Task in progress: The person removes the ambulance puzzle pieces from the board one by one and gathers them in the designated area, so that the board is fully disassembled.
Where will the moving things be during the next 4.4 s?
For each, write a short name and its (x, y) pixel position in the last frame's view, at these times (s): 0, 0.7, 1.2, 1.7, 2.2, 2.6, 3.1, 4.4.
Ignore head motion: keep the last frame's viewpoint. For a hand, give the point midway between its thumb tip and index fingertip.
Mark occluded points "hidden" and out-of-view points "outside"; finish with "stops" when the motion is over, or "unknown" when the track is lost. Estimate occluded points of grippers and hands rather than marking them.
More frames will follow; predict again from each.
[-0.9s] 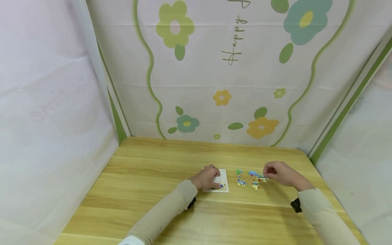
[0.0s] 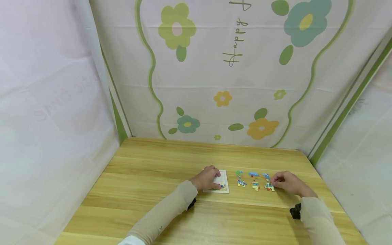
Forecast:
ambulance puzzle piece with dark blue stripe: hidden hidden hidden (208, 185) (209, 185) (209, 185) (209, 185) (218, 182)
left hand: (221, 184) (222, 185) (218, 184) (207, 184) stops
right hand: (274, 185) (272, 184) (249, 181) (222, 181) (212, 185) (211, 185) (211, 185) (219, 181)

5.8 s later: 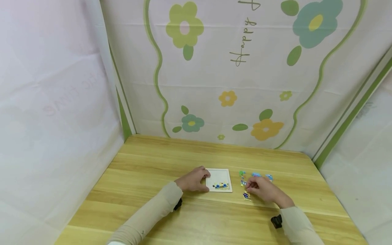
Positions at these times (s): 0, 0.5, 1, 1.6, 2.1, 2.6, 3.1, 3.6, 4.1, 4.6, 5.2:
wide ambulance puzzle piece with blue wheel: (218, 186) (218, 186) (218, 186) (218, 186) (219, 186) (221, 184) (242, 187) (262, 196) stops
left hand: (210, 186) (210, 186) (210, 186) (218, 189) stops
right hand: (248, 192) (234, 186) (221, 188) (221, 189) (222, 188) (225, 183) (247, 187) (268, 195) (265, 196) (259, 191) (229, 185)

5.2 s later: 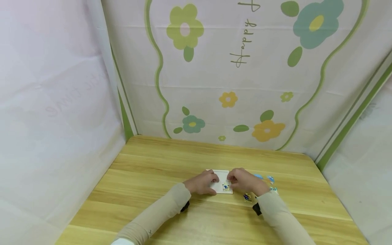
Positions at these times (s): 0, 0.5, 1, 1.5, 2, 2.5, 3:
ambulance corner puzzle piece with blue wheel: (226, 187) (226, 187) (226, 186) (227, 185) (246, 187) (274, 193) (276, 200)
right hand: (229, 186) (226, 187) (227, 186) (230, 184) (251, 187) (277, 191) (280, 199)

